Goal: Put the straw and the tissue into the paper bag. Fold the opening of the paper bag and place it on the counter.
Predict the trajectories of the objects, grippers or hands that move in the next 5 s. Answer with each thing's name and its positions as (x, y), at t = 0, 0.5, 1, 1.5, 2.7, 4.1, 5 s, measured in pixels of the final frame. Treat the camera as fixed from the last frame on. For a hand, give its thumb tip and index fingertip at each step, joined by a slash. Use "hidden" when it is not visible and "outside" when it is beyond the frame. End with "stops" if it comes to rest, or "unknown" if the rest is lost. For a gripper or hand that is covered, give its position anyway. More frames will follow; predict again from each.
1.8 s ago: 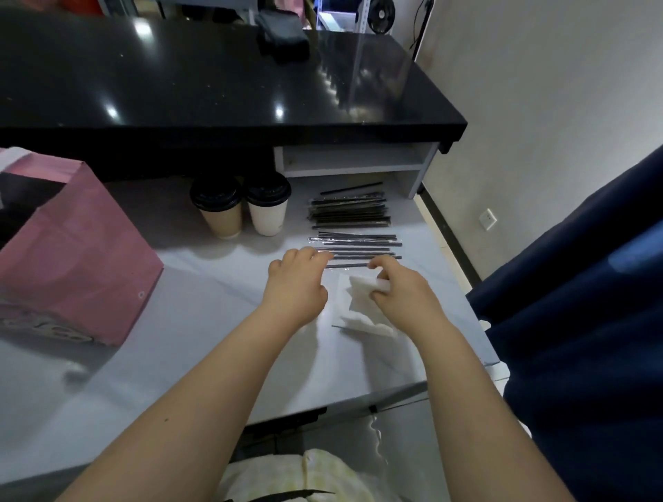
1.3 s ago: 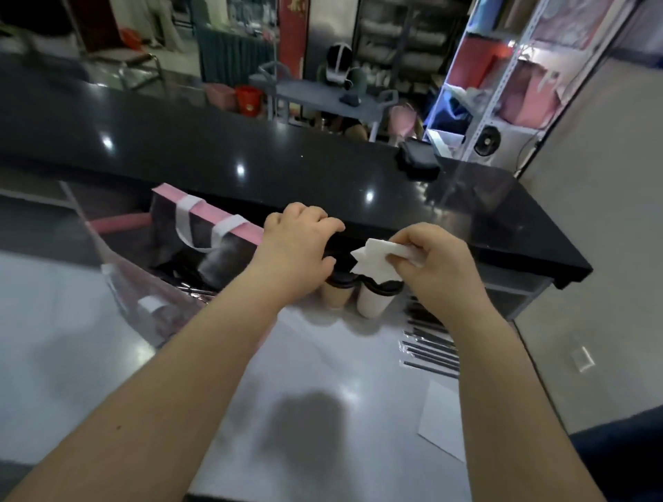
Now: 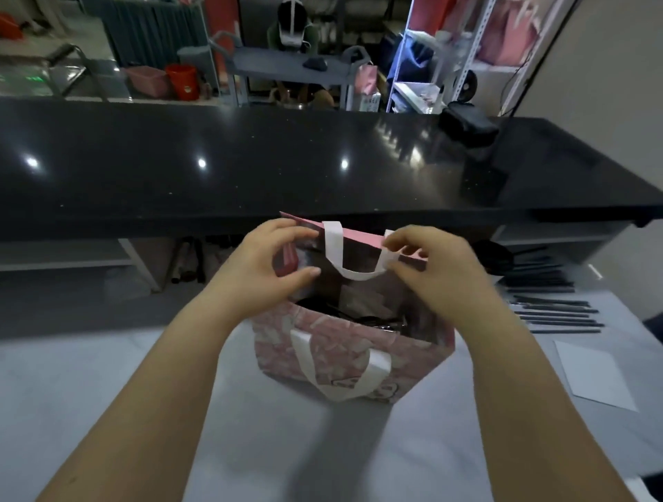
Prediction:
pink cat-print bag with white handles: (350, 326) (349, 332) (335, 350) (335, 348) (333, 352) (338, 354) (337, 348)
left hand: (318, 269)/(318, 229) (289, 314)/(285, 292) (273, 339)/(272, 322) (287, 323)/(282, 302) (294, 313)/(286, 288) (288, 310)/(290, 295) (285, 303)/(287, 294)
right hand: (390, 262)/(384, 247) (426, 374)/(417, 312) (410, 339)/(406, 331) (401, 328)/(399, 318) (388, 302)/(386, 279) (379, 278)/(365, 260) (418, 361)/(399, 309)

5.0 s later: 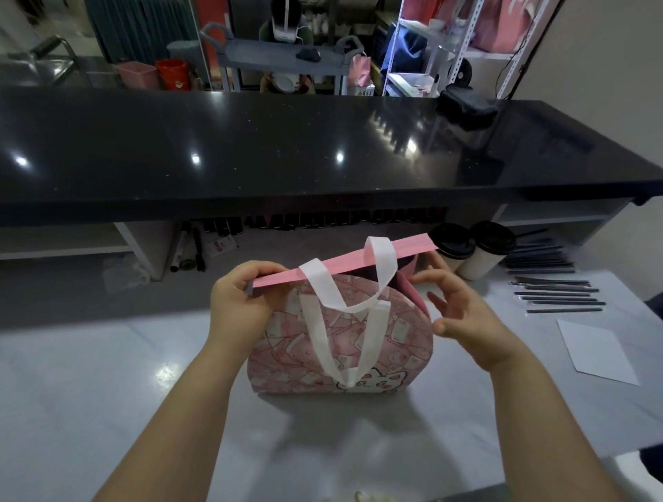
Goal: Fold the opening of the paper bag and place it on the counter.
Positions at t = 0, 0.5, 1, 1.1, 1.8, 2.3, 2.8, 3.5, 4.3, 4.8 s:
pink cat-print bag with white handles: (342, 326) (335, 322) (333, 327) (333, 328) (332, 332) (337, 335) (335, 334) (331, 322) (330, 323) (326, 314)
left hand: (289, 282)/(290, 272) (279, 274)/(280, 263) (270, 284)/(264, 273) (256, 291)/(259, 284) (254, 281)/(268, 270) (329, 272)/(332, 277) (298, 276)/(298, 270) (239, 276)/(252, 268) (252, 350)/(246, 344) (252, 361)/(249, 358)
right hand: (427, 330)/(405, 284) (404, 278)/(406, 259) (408, 286)/(415, 261) (409, 285)/(406, 270) (412, 280)/(403, 275) (357, 282)/(352, 284) (382, 272)/(374, 272) (417, 263)/(403, 249) (392, 353)/(396, 344) (389, 360)/(395, 357)

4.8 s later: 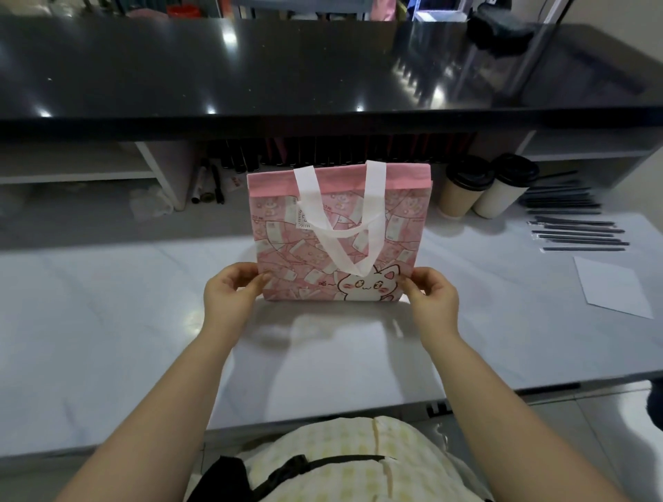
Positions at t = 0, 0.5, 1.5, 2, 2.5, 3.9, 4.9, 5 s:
pink cat-print bag with white handles: (338, 234) (304, 228) outside hidden hidden hidden outside outside
left hand: (268, 275)/(265, 270) (241, 296)/(234, 295) outside unknown
right hand: (398, 280)/(403, 276) (383, 270)/(383, 263) outside unknown

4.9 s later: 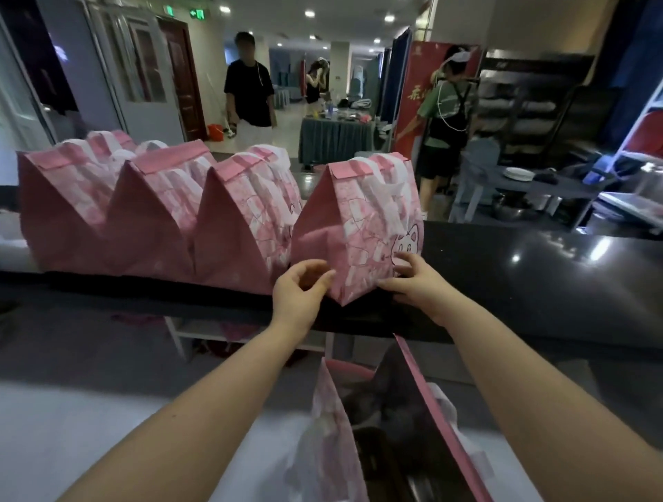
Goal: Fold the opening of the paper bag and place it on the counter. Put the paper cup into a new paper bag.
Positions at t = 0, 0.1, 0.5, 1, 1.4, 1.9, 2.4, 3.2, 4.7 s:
pink cat-print bag with white handles: (357, 228) (355, 228) (359, 226) (354, 233) (352, 237) (329, 234) stops
pink cat-print bag with white handles: (394, 435) (394, 435) (394, 435) (394, 435) (394, 435) (394, 435) (394, 435) (392, 488) outside
left hand: (333, 274)/(328, 265) (312, 262)/(306, 244) (321, 233)/(293, 206) (337, 255)/(322, 241) (325, 285)/(311, 273) (282, 284)/(280, 278) (335, 320)/(332, 300) (372, 373)/(368, 353) outside
right hand: (374, 283)/(391, 253) (363, 271)/(394, 240) (335, 249)/(386, 238) (362, 252)/(379, 247) (361, 286)/(384, 275) (349, 290)/(359, 271) (358, 340)/(351, 306) outside/(419, 460) outside

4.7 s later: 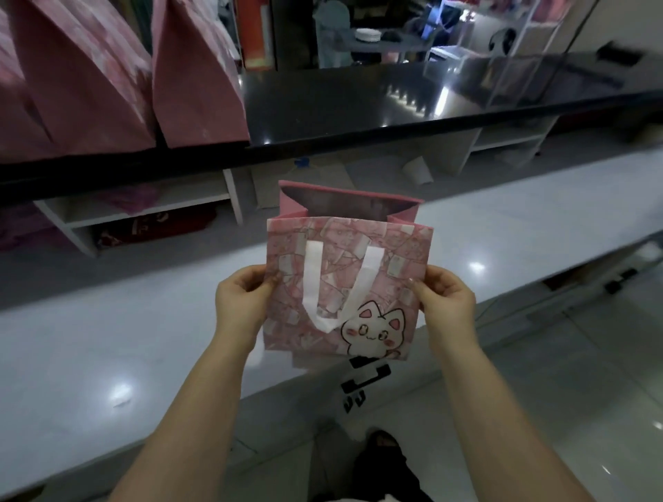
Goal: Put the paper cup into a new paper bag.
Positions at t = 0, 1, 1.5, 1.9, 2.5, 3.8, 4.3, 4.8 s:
pink cat-print bag with white handles: (345, 277) outside outside outside outside outside stops
left hand: (276, 271)/(278, 268) outside outside outside (649, 141)/(661, 133) outside outside outside
right hand: (408, 280)/(411, 270) outside outside outside outside outside outside outside

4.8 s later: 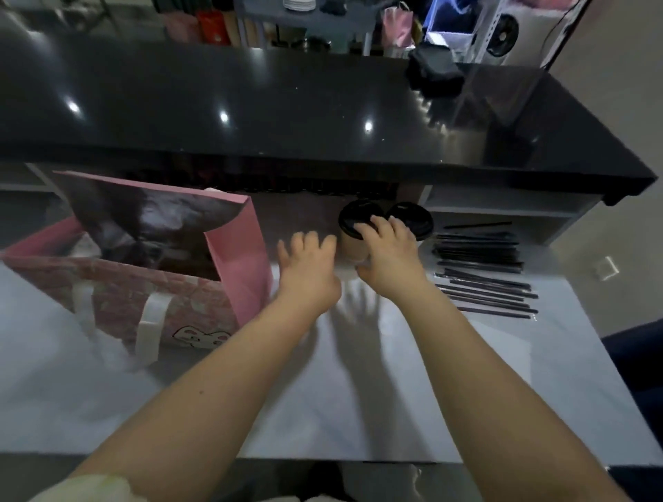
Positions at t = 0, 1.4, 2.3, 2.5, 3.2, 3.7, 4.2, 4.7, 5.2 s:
pink cat-print bag with white handles: (150, 274) (168, 280) (141, 282) (142, 290) (145, 289) (157, 285) (158, 276) stops
brown paper cup with black lid: (358, 231) (192, 143) (117, 259) (140, 262) (145, 286) (138, 273) (149, 270) (161, 267) (161, 267)
white paper cup with black lid: (411, 225) (411, 225) (411, 225) (411, 225) (411, 225) (411, 225) (411, 225) (411, 225) (400, 235)
left hand: (328, 272)/(329, 236) (119, 222)/(119, 189) (47, 314)/(73, 188) (37, 334)/(65, 191) (35, 330)/(69, 198) (75, 280)/(94, 189) (185, 220)/(191, 198) (352, 274)/(355, 250) (346, 271)/(341, 246)
right hand: (356, 260)/(361, 220) (178, 184)/(166, 80) (77, 287)/(89, 220) (119, 289)/(126, 212) (119, 312)/(134, 242) (113, 284)/(142, 221) (209, 235)/(211, 196) (366, 275)/(378, 235) (395, 256)/(409, 213)

